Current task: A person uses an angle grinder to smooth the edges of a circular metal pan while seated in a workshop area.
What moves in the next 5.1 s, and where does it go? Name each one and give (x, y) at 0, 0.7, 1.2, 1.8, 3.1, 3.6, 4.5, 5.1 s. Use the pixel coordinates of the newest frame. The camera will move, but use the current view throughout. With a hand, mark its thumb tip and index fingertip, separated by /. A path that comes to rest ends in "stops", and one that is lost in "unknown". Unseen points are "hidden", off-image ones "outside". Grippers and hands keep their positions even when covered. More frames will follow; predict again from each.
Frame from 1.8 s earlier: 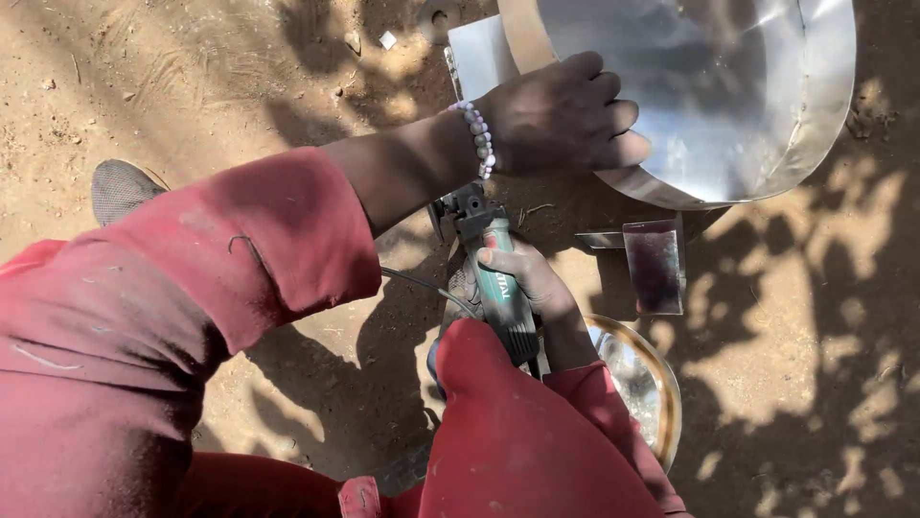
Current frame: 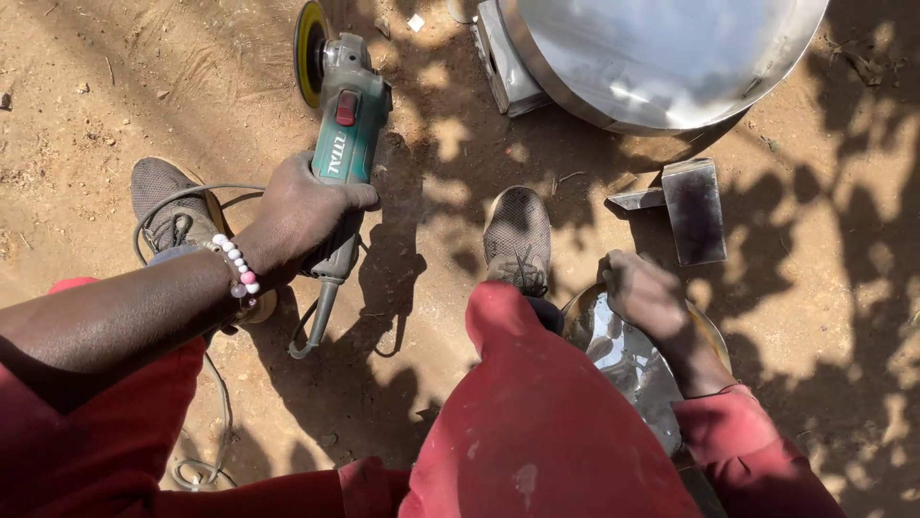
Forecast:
green angle grinder with yellow disc: (342, 144) (257, 185) (169, 197) (204, 207) (416, 208) (449, 212) (452, 199) (437, 215)
small shallow round metal pan: (640, 377) (740, 355) (595, 91) (441, 184) (457, 196) (409, 149) (176, 141) (201, 135)
left hand: (386, 197)/(349, 179) (296, 256)/(279, 236) (229, 271)/(196, 252) (258, 265)/(229, 258) (351, 160)/(343, 176) (386, 104)/(391, 122) (159, 161)/(163, 158) (163, 95)/(142, 110)
right hand: (634, 249)/(636, 263) (696, 310)/(689, 293) (650, 135)/(641, 105) (458, 255)/(421, 232) (397, 217)/(397, 197) (431, 229)/(407, 188) (435, 198)/(437, 180) (416, 210)/(417, 189)

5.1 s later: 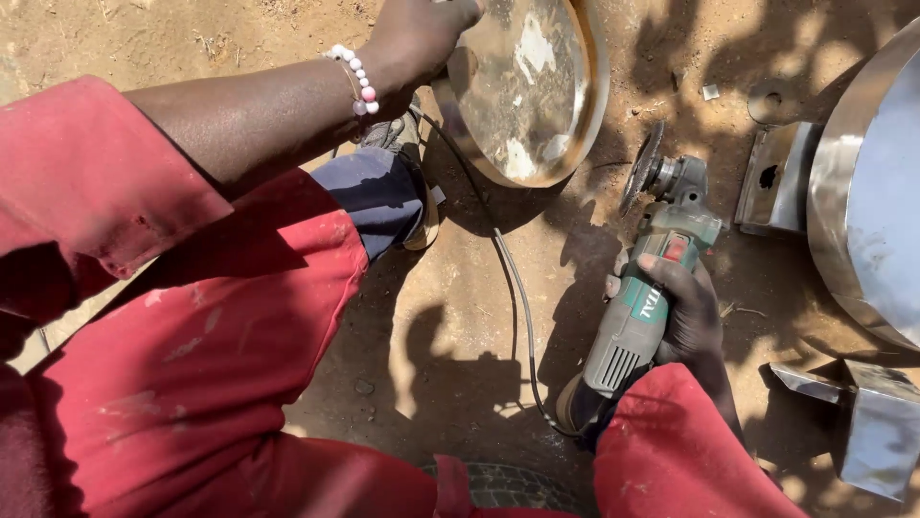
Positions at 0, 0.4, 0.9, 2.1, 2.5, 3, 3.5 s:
green angle grinder with yellow disc: (654, 276) (674, 252) (667, 189) (682, 186) (694, 179) (693, 181) (683, 178)
small shallow round metal pan: (517, 83) (541, 92) (563, 99) (561, 121) stops
left hand: (466, 18)/(449, 22) (476, 53)/outside (498, 97)/(520, 43) (518, 91)/(515, 75) (505, 92)/(508, 78) stops
right hand: (646, 262)/(643, 240) (654, 245)/(666, 215) (669, 156)/(665, 150) (624, 162)/(680, 136) (652, 144)/(687, 140) (661, 146)/(704, 133) (637, 142)/(697, 130)

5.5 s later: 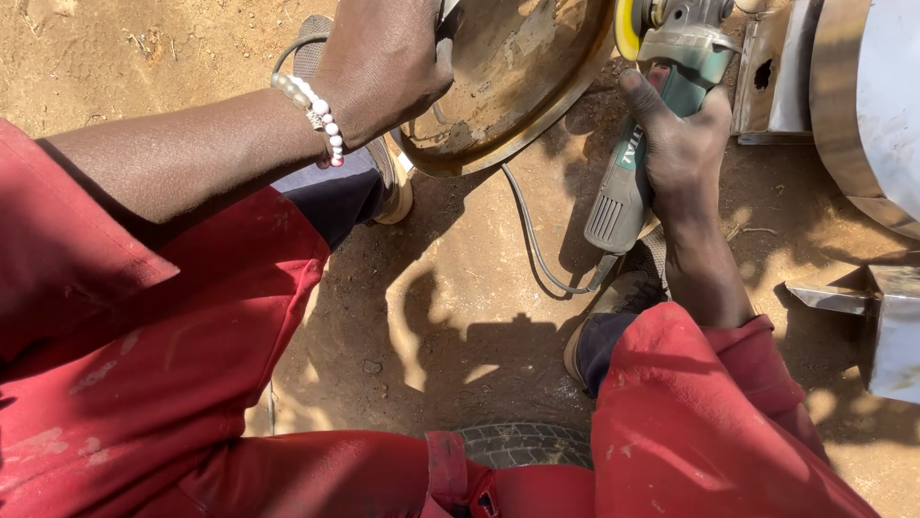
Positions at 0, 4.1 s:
green angle grinder with yellow disc: (654, 115) (640, 198)
right hand: (628, 77)/(653, 78) (618, 183)/(626, 178)

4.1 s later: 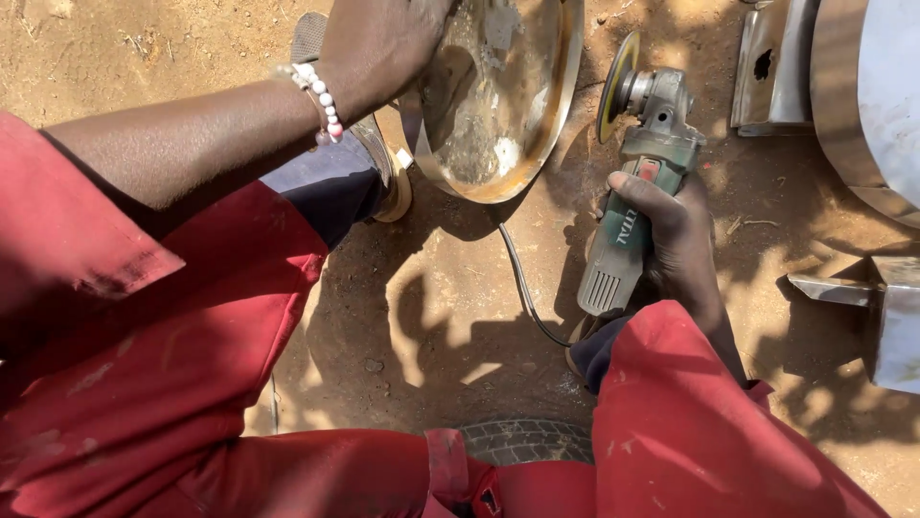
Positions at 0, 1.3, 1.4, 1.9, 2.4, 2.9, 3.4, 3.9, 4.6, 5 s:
green angle grinder with yellow disc: (640, 194) (631, 105) (628, 101) (633, 98) (633, 99) (640, 101) (640, 133) (653, 127) (650, 119) (648, 119)
right hand: (618, 179)/(626, 174) (610, 65)/(625, 51) (605, 61)/(631, 48) (610, 58)/(634, 52) (596, 65)/(624, 57) (605, 69)/(634, 59) (621, 99)/(645, 90) (638, 88)/(651, 89) (618, 82)/(645, 74) (608, 89)/(649, 60)

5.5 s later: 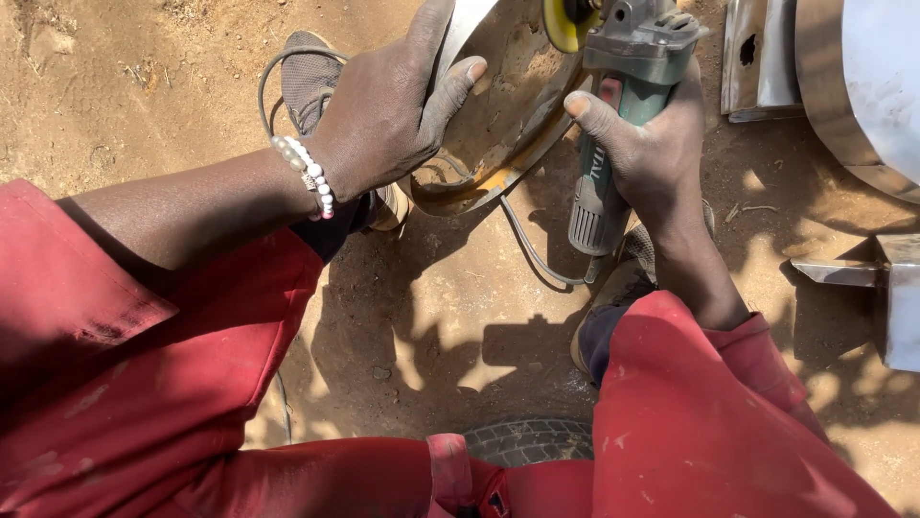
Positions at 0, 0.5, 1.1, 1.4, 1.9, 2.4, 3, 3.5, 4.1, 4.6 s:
green angle grinder with yellow disc: (621, 115) (624, 145) (623, 153) (632, 145) (639, 136) (633, 145) (632, 148) (639, 142) stops
left hand: (474, 69)/outside (462, 61)/outside (464, 65)/(441, 3) (467, 68)/(447, 0) (474, 73)/outside (468, 70)/(449, 1) (467, 67)/(448, 9) (468, 68)/(448, 6) (466, 67)/(447, 2) (464, 67)/outside
right hand: (573, 96)/(613, 58) (599, 121)/(622, 95) (603, 125)/(616, 110) (616, 119)/(626, 113) (627, 108)/(632, 110) (618, 111)/(637, 102) (619, 113)/(630, 110) (624, 107)/(632, 110) (620, 108)/(631, 113) (623, 101)/(634, 101)

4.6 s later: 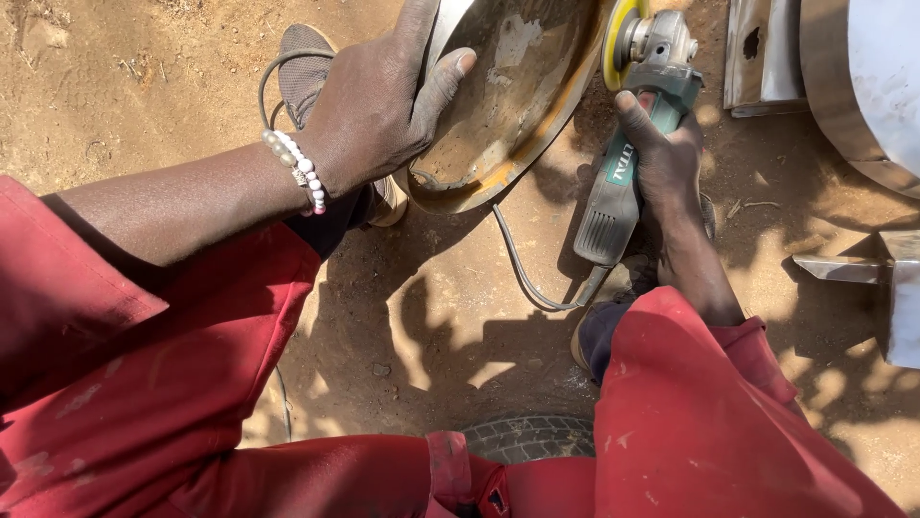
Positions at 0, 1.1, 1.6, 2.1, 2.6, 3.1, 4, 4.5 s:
green angle grinder with yellow disc: (638, 132) (643, 126) (645, 130) (659, 155) (653, 167) (649, 170) (657, 177) (661, 178)
small shallow round metal pan: (507, 83) (506, 83) (496, 83) (513, 70) (502, 56) (501, 69) (520, 63) (533, 69)
left hand: (463, 61)/outside (471, 71)/outside (452, 56)/outside (437, 39)/(425, 29) (425, 100)/(419, 36) (459, 17)/(419, 46) outside/(449, 15) (453, 2)/(458, 7)
right hand: (625, 95)/(636, 95) (579, 113)/(640, 51) (612, 103)/(637, 87) (648, 126)/(653, 129) (643, 136)/(668, 143) (632, 146)/(643, 151) (632, 168)/(669, 147) (650, 153)/(657, 143)

